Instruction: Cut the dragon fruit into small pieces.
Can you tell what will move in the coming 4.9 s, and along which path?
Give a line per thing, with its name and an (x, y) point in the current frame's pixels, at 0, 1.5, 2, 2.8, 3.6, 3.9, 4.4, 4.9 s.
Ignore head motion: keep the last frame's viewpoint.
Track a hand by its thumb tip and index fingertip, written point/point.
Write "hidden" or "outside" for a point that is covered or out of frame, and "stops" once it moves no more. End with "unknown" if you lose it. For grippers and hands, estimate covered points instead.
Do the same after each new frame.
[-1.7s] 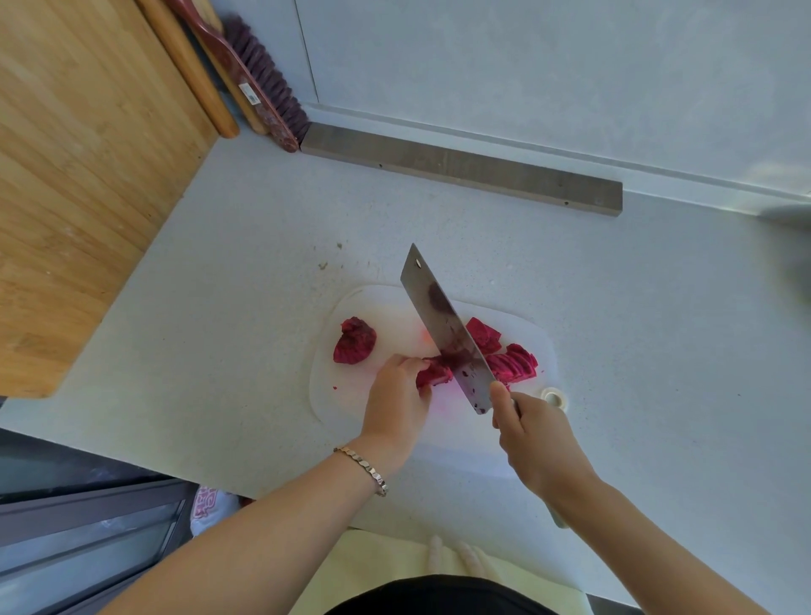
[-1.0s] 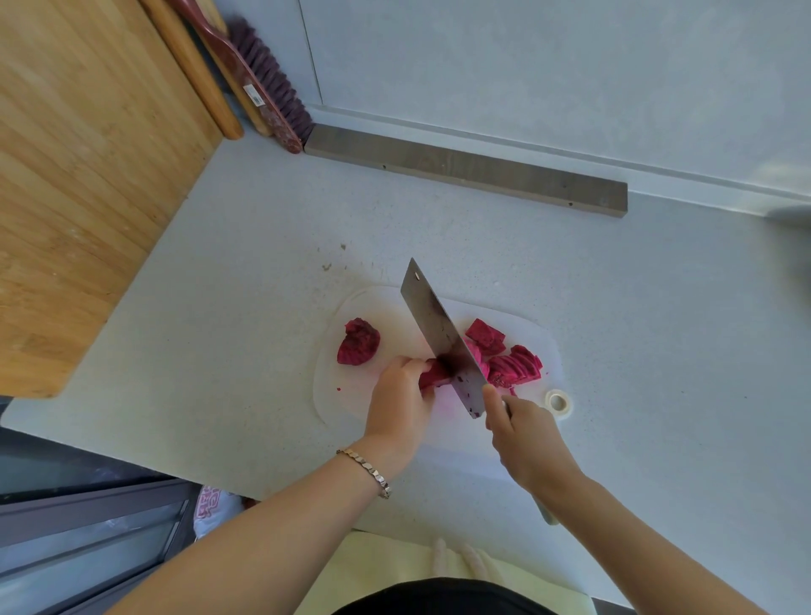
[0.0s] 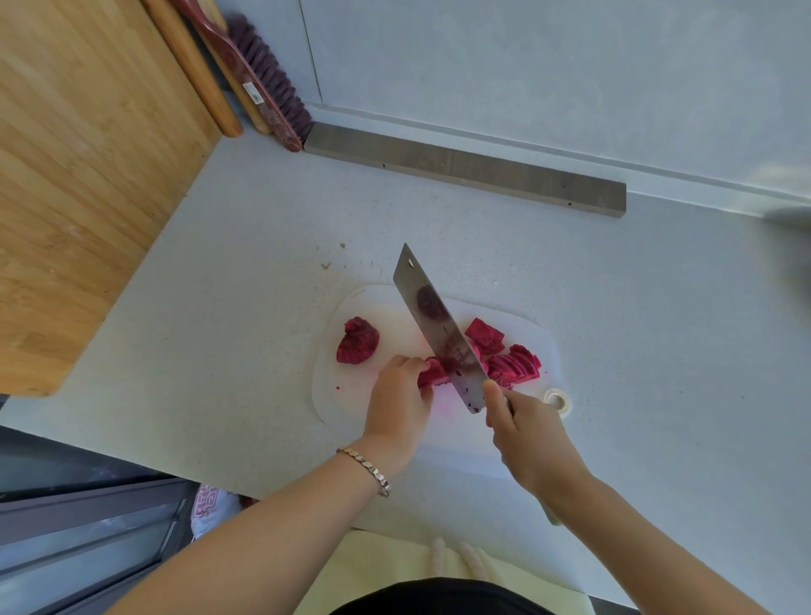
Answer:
steel cleaver: (442, 327) (441, 332) (432, 339) (437, 336) (437, 332) (431, 341) (440, 326) (429, 341)

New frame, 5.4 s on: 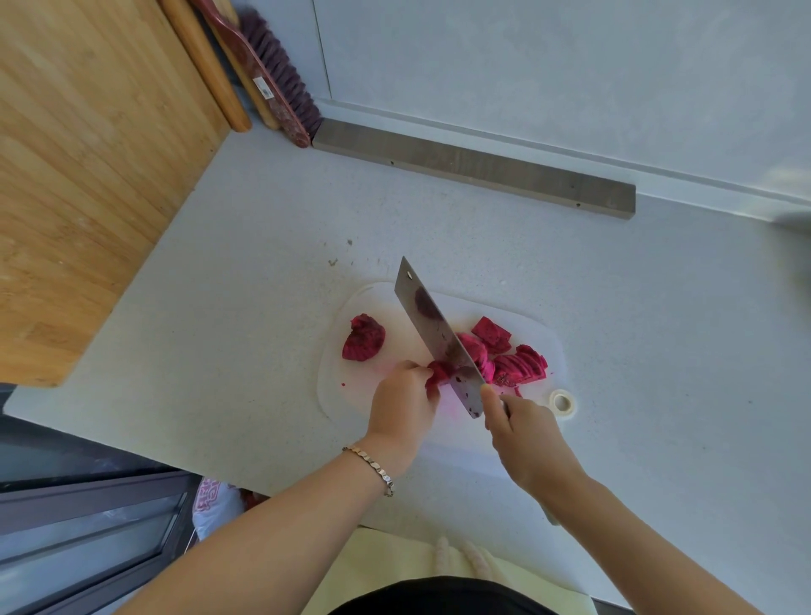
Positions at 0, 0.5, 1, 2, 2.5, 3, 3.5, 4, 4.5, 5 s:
steel cleaver: (441, 336) (449, 328) (431, 343) (439, 337) (423, 348) (452, 315) (524, 299) (525, 291) (467, 299) (417, 329)
red dragon fruit chunk: (438, 374) (439, 373) (433, 377) (430, 376) (424, 382) (442, 367) (472, 356) (459, 340) stops
dark red rounded dragon fruit chunk: (364, 337) (364, 337) (364, 337) (364, 337) (364, 337) (364, 337) (364, 337) (375, 346) (387, 354) (396, 359)
left hand: (431, 378)/(436, 371) (430, 377)/(432, 369) (429, 378)/(433, 375) (422, 378)/(428, 375) (421, 381)/(426, 386) (425, 367)/(422, 360) (459, 371)/(445, 338) (406, 330)/(385, 297) (379, 367)/(391, 335) (382, 366)/(399, 337)
right hand: (480, 386)/(496, 432) (489, 386)/(503, 432) (469, 391)/(495, 435) (479, 393)/(491, 438) (460, 393)/(488, 439) (496, 373)/(508, 424) (557, 355)/(557, 408) (555, 352)/(549, 399) (500, 360)/(499, 409) (448, 374)/(458, 421)

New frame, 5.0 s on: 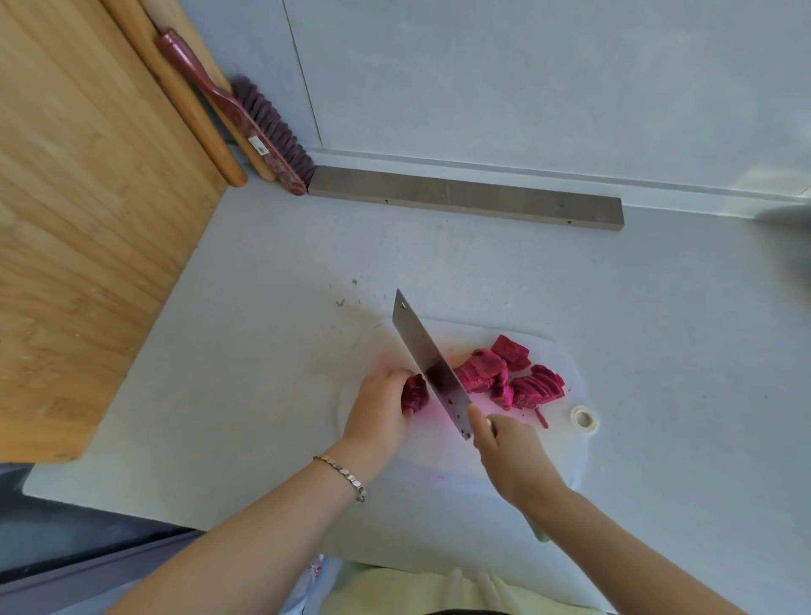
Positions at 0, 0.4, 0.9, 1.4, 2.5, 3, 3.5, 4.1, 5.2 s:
steel cleaver: (433, 363) (447, 362) (449, 354) (442, 369) (433, 371) (431, 369) (434, 366) (424, 372) (429, 364)
dark red rounded dragon fruit chunk: (414, 393) (430, 398) (432, 397) (433, 399) (429, 400) (426, 400) stops
left hand: (402, 402)/(415, 371) (421, 408)/(435, 377) (423, 401)/(422, 360) (428, 403)/(434, 377) (426, 403)/(432, 382) (426, 403)/(427, 383) (421, 405)/(415, 381) (423, 401)/(420, 382) (419, 404)/(418, 392)
right hand: (470, 404)/(486, 450) (483, 405)/(495, 447) (490, 400)/(505, 442) (483, 414)/(505, 459) (472, 412)/(491, 458) (473, 414)/(492, 459) (476, 412)/(490, 458) (462, 418)/(489, 462) (471, 410)/(486, 458)

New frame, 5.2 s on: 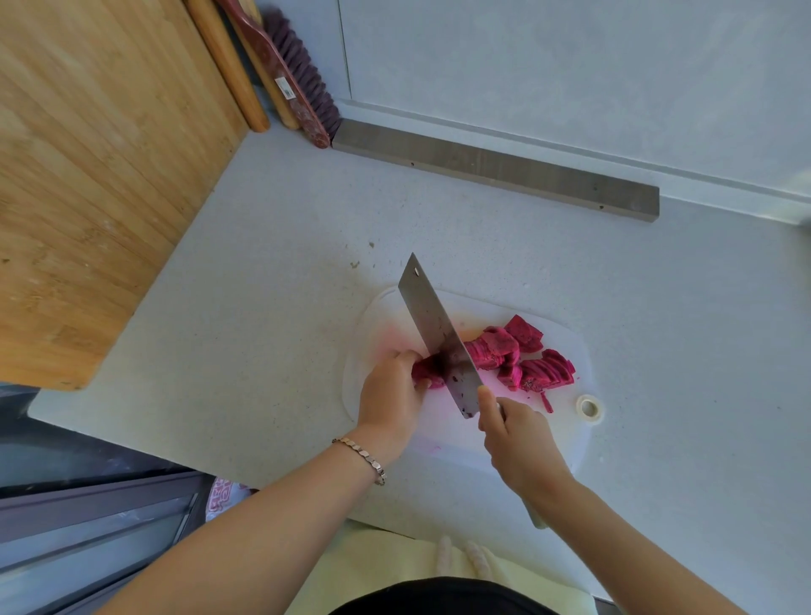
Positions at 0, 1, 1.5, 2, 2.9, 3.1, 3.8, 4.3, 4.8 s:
steel cleaver: (441, 335) (441, 327) (430, 339) (433, 337) (437, 336) (430, 340) (436, 332) (424, 343) (435, 330)
left hand: (426, 374)/(425, 363) (421, 371)/(418, 356) (414, 372)/(420, 365) (420, 367)/(419, 370) (419, 368)/(419, 367) (417, 369)/(423, 370) (416, 367)/(416, 369) (414, 368)/(423, 372) (413, 358)/(415, 367)
right hand: (479, 386)/(487, 435) (480, 381)/(491, 428) (466, 384)/(478, 434) (476, 388)/(487, 434) (477, 390)/(485, 436) (470, 391)/(480, 436) (476, 387)/(486, 433) (459, 390)/(472, 437) (477, 381)/(483, 429)

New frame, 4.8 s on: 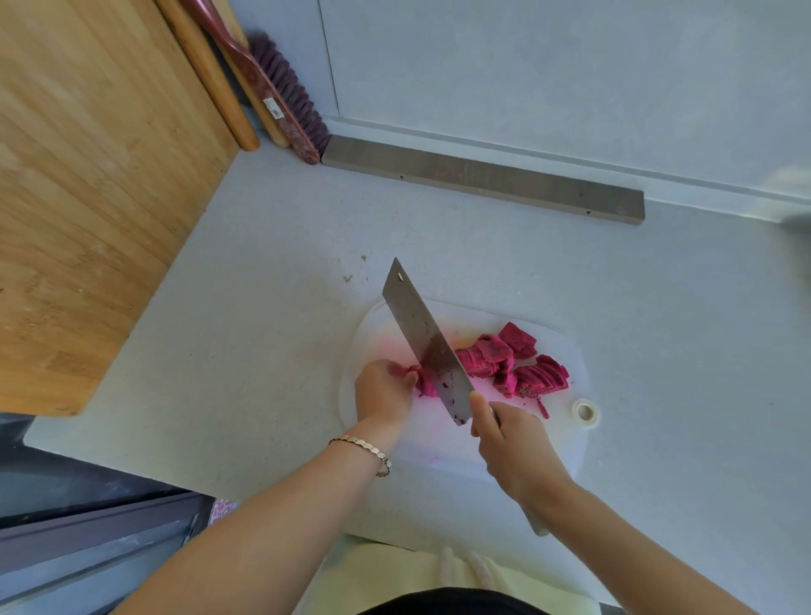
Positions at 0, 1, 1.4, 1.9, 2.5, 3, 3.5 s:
steel cleaver: (428, 341) (499, 409) (531, 395) (552, 367) (394, 309) (361, 304) (385, 314)
red dragon fruit chunk: (490, 355) (497, 355) (486, 358) (475, 361) stops
left hand: (409, 370)/(411, 378) (513, 381)/(514, 328) (529, 349)/(534, 307) (472, 270)/(474, 250) (406, 358)/(413, 352) (319, 348)/(340, 342) (350, 350)/(339, 333)
right hand: (472, 390)/(480, 438) (550, 442)/(576, 429) (580, 428)/(600, 417) (604, 417)/(645, 437) (428, 390)/(432, 379) (427, 334)/(438, 316) (475, 335)/(478, 322)

